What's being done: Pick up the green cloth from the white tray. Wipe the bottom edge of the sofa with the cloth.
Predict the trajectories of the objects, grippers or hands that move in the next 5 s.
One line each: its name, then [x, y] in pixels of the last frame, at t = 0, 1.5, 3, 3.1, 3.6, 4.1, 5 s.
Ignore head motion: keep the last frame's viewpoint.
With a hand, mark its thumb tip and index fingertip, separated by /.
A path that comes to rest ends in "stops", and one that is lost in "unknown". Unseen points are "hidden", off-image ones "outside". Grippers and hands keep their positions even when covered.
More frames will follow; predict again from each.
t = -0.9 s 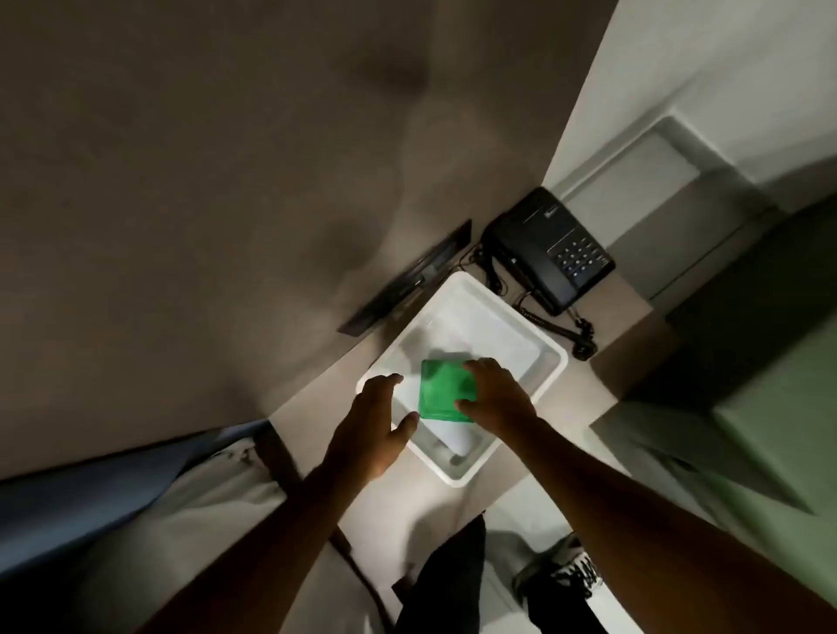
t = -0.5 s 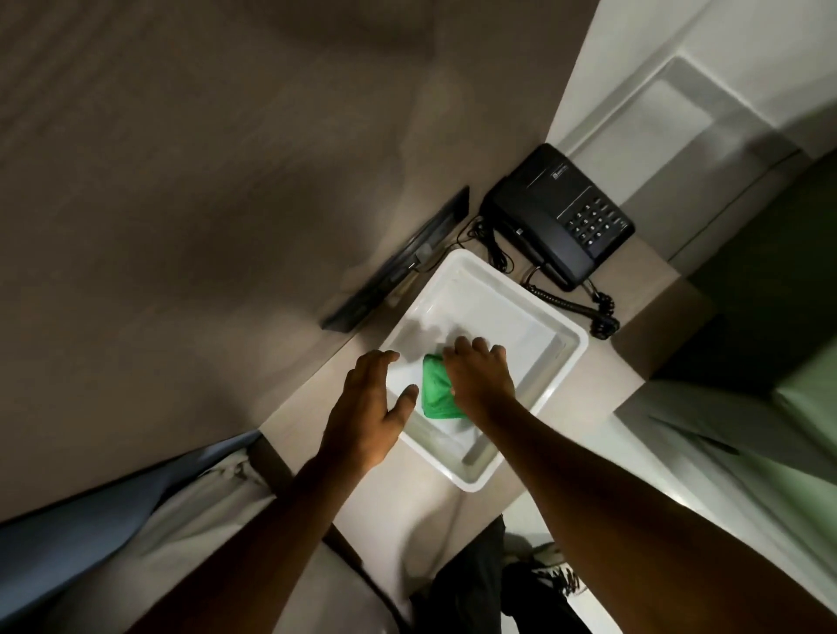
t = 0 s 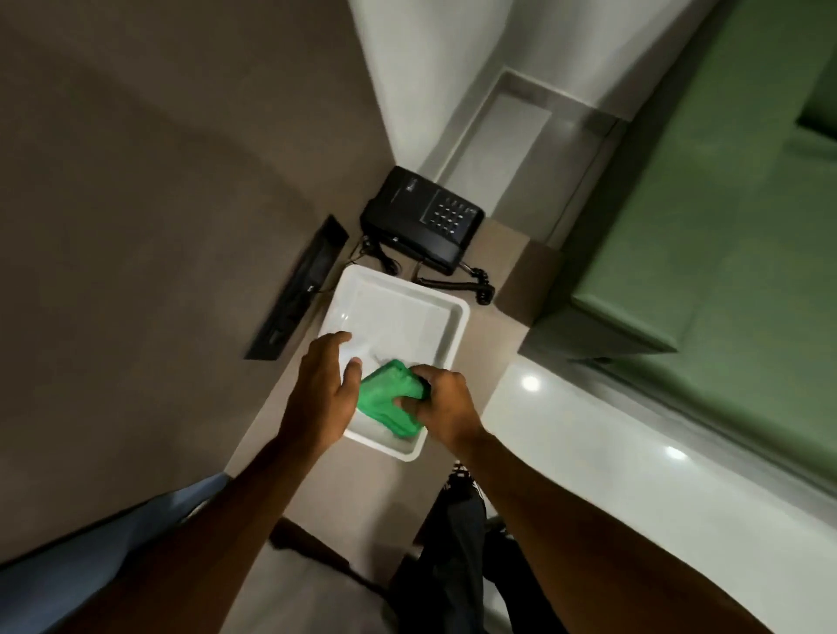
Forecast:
green cloth: [391, 397] [634, 430] [704, 448] [748, 468] [787, 489] [791, 492] outside
left hand: [357, 362]/[351, 338] [775, 444]/[794, 442] [817, 473]/outside [817, 471]/outside outside outside outside
right hand: [398, 403]/[402, 379] [631, 430]/[638, 436] [703, 435]/[700, 439] [748, 454]/[748, 457] [786, 474]/[787, 480] [789, 490]/[783, 491] outside

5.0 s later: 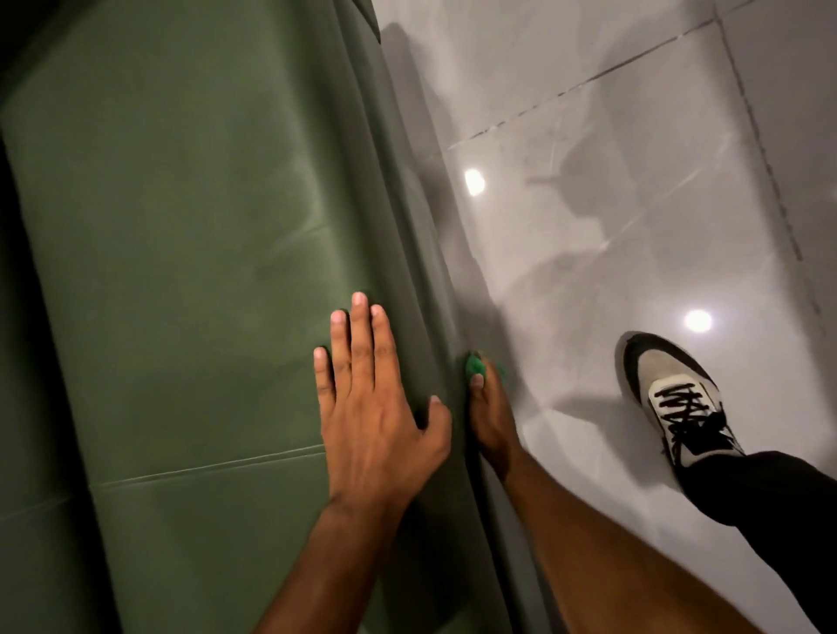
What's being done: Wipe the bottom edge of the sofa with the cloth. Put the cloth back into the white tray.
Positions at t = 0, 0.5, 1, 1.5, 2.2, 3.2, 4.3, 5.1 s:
green cloth: [477, 370] [472, 342] [443, 281] [443, 247] [439, 213] [432, 196] [480, 343] hidden
left hand: [431, 404]/[371, 311] [417, 363]/[368, 274] [392, 290]/[347, 204] [360, 187]/[314, 116] [345, 124]/[297, 41] [339, 107]/[292, 23] [352, 459]/[332, 419] unknown
right hand: [475, 374]/[476, 355] [467, 342]/[467, 331] [429, 307]/[430, 273] [426, 262]/[435, 228] [425, 229]/[433, 204] [419, 194]/[426, 195] [470, 294]/[447, 299] unknown

